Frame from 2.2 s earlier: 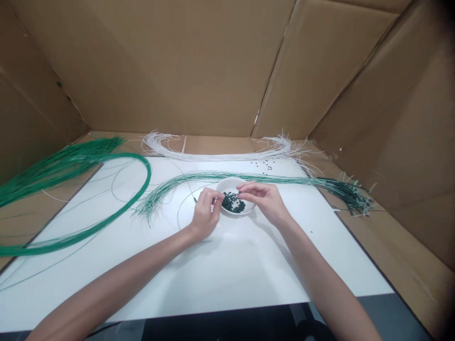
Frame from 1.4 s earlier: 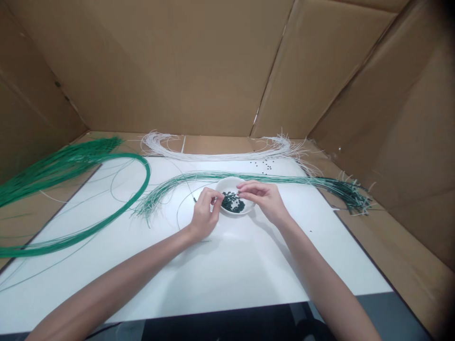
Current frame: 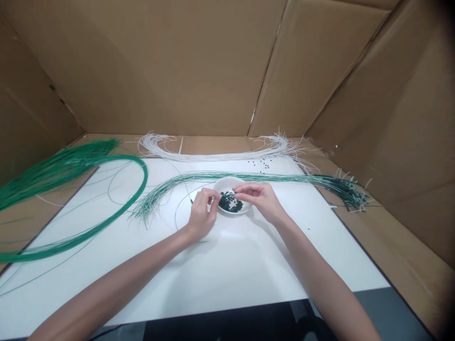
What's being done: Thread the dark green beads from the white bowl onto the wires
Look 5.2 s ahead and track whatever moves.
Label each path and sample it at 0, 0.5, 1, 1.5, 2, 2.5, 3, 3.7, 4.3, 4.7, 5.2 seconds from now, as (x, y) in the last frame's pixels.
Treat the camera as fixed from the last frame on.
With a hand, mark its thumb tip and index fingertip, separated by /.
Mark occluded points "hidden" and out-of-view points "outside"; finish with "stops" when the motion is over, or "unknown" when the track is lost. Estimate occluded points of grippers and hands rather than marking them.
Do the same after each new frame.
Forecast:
left hand: (217, 200)/(219, 199) (223, 200)/(229, 193) (225, 204)/(236, 192) (225, 200)/(234, 191) (224, 200)/(232, 190) (223, 200)/(233, 190) (223, 201)/(234, 191) (224, 203)/(234, 193) (222, 202)/(233, 191) (223, 201)/(234, 192) (221, 193)/(224, 190)

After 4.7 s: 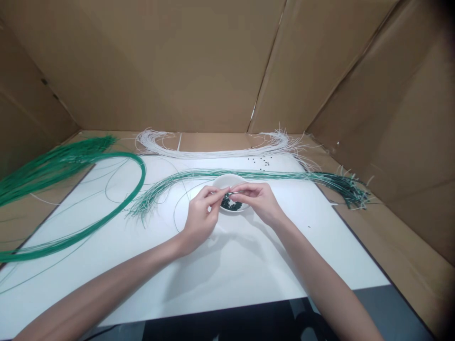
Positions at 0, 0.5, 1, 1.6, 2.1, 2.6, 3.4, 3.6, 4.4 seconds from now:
left hand: (222, 199)/(233, 189) (220, 191)/(223, 188) (217, 188)/(220, 187) (219, 190)/(222, 190) (219, 192)/(223, 191) (218, 191)/(222, 190) (219, 191)/(221, 190) (219, 191)/(222, 190) (220, 194)/(224, 193)
right hand: (234, 198)/(232, 192) (235, 193)/(234, 191) (244, 184)/(240, 180) (241, 187)/(238, 182) (241, 187)/(237, 182) (238, 191)/(236, 187) (237, 191)/(236, 187) (237, 191)/(236, 188) (233, 194)/(232, 191)

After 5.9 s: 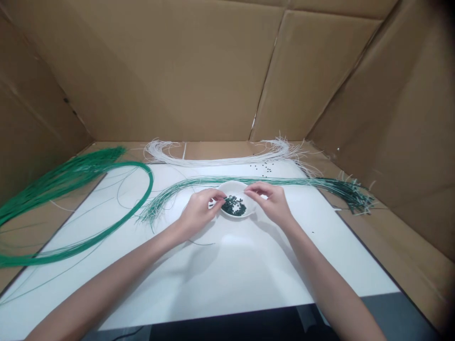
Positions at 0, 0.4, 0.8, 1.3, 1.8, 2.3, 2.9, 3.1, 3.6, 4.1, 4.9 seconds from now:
thin green wire strand: (181, 217) (180, 215) (176, 214) (177, 214) (164, 212) (173, 212) (181, 212) stops
left hand: (223, 201)/(226, 200) (226, 202)/(228, 199) (216, 193)/(218, 195) (218, 193)/(219, 196) (222, 196)/(223, 201) (223, 198)/(224, 202) stops
right hand: (246, 193)/(244, 195) (237, 199)/(234, 200) (231, 212)/(220, 201) (234, 207)/(229, 209) (237, 198)/(234, 196) (237, 196)/(234, 195) (238, 195)/(236, 193) (237, 196)/(234, 195) (236, 202)/(235, 199) stops

